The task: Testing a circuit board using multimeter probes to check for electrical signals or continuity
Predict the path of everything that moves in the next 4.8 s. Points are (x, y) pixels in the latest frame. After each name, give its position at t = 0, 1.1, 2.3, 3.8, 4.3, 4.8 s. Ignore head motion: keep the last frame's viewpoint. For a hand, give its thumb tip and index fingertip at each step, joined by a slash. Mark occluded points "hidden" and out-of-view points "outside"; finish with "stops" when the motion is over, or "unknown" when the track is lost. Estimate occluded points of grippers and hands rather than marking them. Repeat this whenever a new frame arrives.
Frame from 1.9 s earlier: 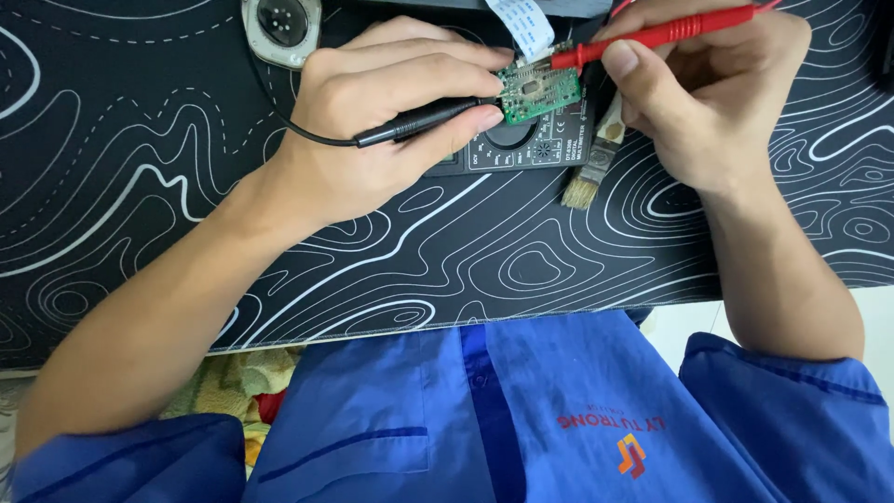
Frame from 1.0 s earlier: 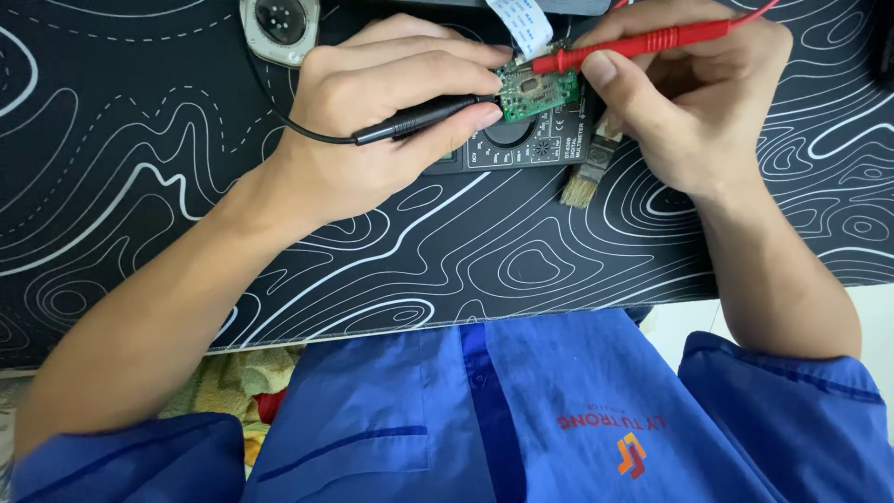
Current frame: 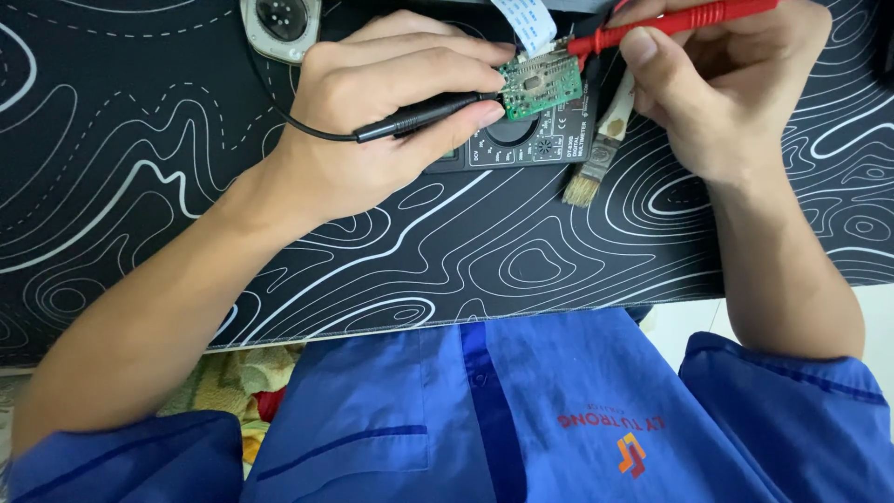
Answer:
red multimeter probe: (670, 24) (640, 55) (636, 104) (642, 107) (640, 107) (665, 96)
right hand: (631, 13)/(621, 23) (599, 54)/(603, 37) (595, 91)/(601, 72) (603, 92)/(606, 71) (602, 94)/(607, 71) (622, 82)/(628, 64)

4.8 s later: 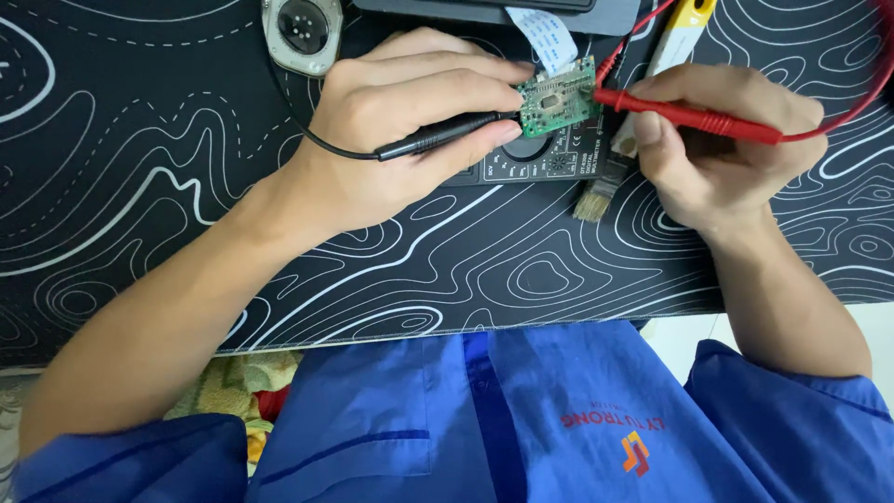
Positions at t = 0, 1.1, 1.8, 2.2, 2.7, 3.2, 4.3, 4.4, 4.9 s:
red multimeter probe: (684, 116) (702, 64) (670, 88) (653, 94) (675, 101) (637, 123) (661, 109) (651, 114) (669, 105)
right hand: (643, 100)/(648, 81) (665, 57)/(659, 49) (626, 78)/(631, 73) (611, 88)/(614, 76) (631, 93)/(635, 81) (597, 120)/(604, 99) (612, 104)/(621, 92) (606, 106)/(616, 94) (620, 97)/(626, 85)

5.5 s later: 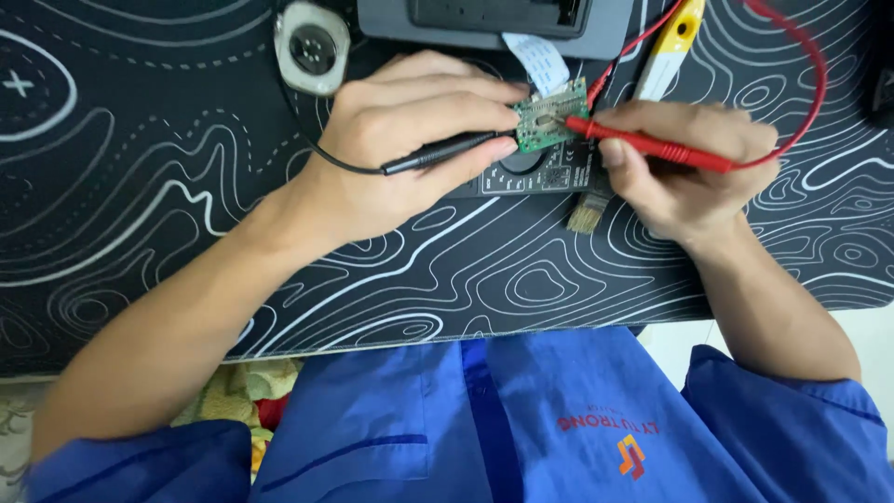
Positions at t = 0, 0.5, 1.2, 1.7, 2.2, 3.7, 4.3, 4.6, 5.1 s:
red multimeter probe: (647, 144) (637, 162) (641, 153) (642, 152) (632, 146) (628, 155) (623, 162) stops
right hand: (604, 138)/(607, 116) (591, 157)/(586, 139) (603, 147)/(601, 126) (604, 143)/(603, 126) (593, 141)/(594, 118) (583, 152)/(589, 126) stops

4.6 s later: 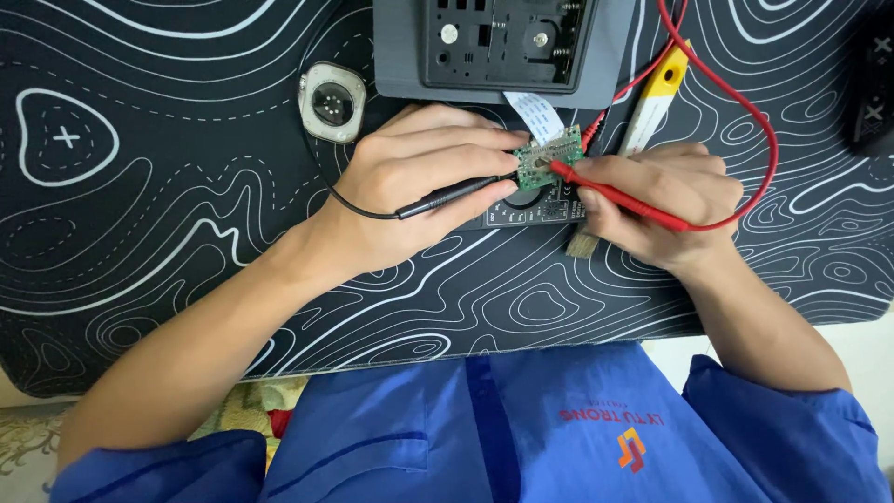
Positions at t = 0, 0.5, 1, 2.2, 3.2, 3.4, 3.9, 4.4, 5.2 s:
red multimeter probe: (617, 197) (615, 197) (609, 195) (612, 194) (625, 186) (638, 181) (662, 161) (669, 140) (651, 134)
right hand: (574, 188)/(582, 162) (576, 191)/(581, 163) (573, 192)/(579, 162) (575, 189)/(579, 164) (584, 180)/(579, 158) (600, 175)/(598, 155) (626, 152)/(629, 134) (628, 137)/(623, 127) (618, 124)/(613, 124)

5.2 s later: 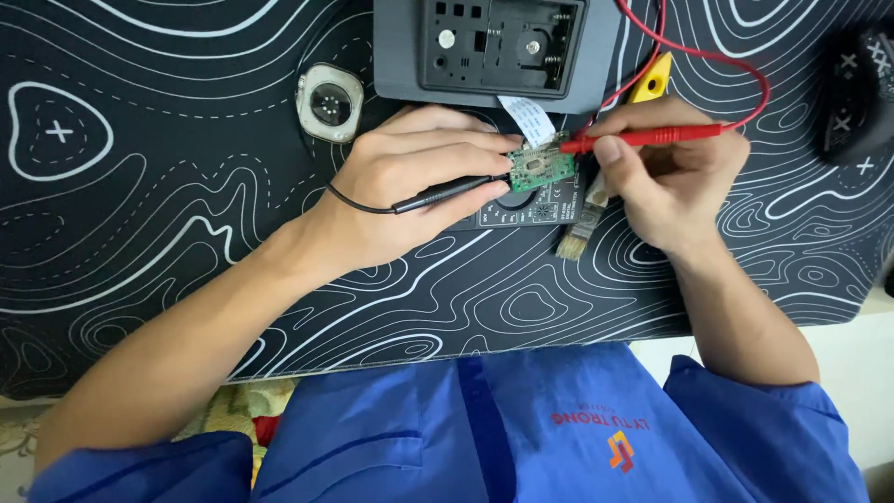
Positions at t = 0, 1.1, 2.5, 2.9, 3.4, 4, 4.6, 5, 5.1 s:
red multimeter probe: (637, 138) (612, 152) (607, 156) (640, 148) (606, 152) (596, 167) (766, 145) outside outside
black multimeter probe: (444, 193) (446, 192) (445, 192) (444, 193) (428, 202) (416, 213) (428, 190) (442, 192) (445, 192)
green circuit board with ribbon cable: (539, 165) (540, 167) (539, 167) (542, 165) (526, 179) (522, 190) (549, 170) stops
black patterned computer mouse: (856, 95) (856, 95) (856, 95) (856, 95) (856, 95) (856, 95) (856, 95) (856, 95) (881, 80)
left hand: (506, 189)/(511, 169) (506, 190)/(511, 169) (507, 192)/(512, 169) (508, 190)/(512, 169) (492, 196)/(496, 184) (478, 211)/(489, 200) (498, 191)/(506, 175) (505, 206)/(514, 184) (507, 206)/(516, 182)
right hand: (607, 128)/(602, 128) (578, 148)/(579, 137) (568, 156)/(572, 141) (602, 138)/(602, 130) (567, 152)/(560, 134) (560, 171)/(551, 153) (734, 121)/(713, 113) (869, 120)/outside (842, 121)/outside

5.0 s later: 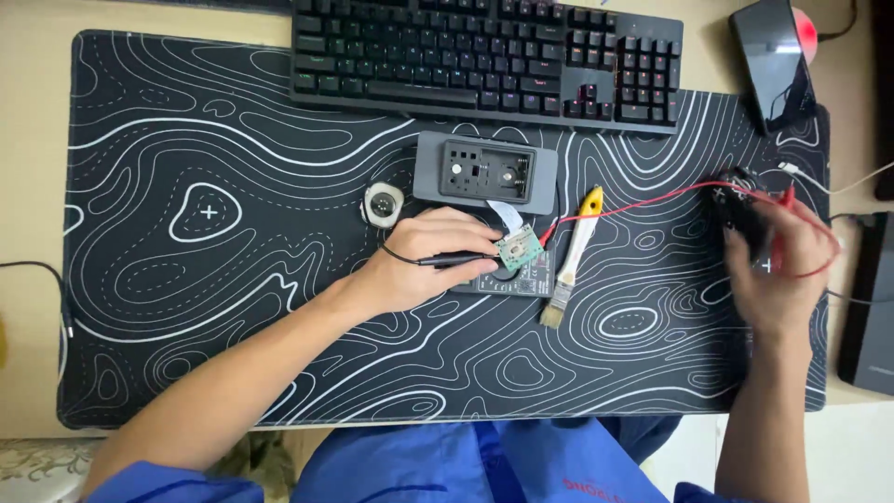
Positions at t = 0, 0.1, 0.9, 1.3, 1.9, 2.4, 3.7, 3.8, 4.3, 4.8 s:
red multimeter probe: (781, 224) (772, 222) (776, 221) (767, 226) (753, 231) (764, 229) (571, 255) (572, 257) (572, 257) (580, 231)
black patterned computer mouse: (740, 207) (738, 211) (739, 214) (730, 213) (716, 212) (733, 216) (731, 224) stops
right hand: (738, 234)/(755, 206) (724, 236)/(750, 204) (728, 232)/(746, 207) (728, 231)/(741, 206) (717, 232)/(728, 208) (728, 238)/(742, 210) (556, 251)/(545, 242) (557, 253)/(547, 243) (557, 252)/(549, 245) (540, 260)/(546, 228)

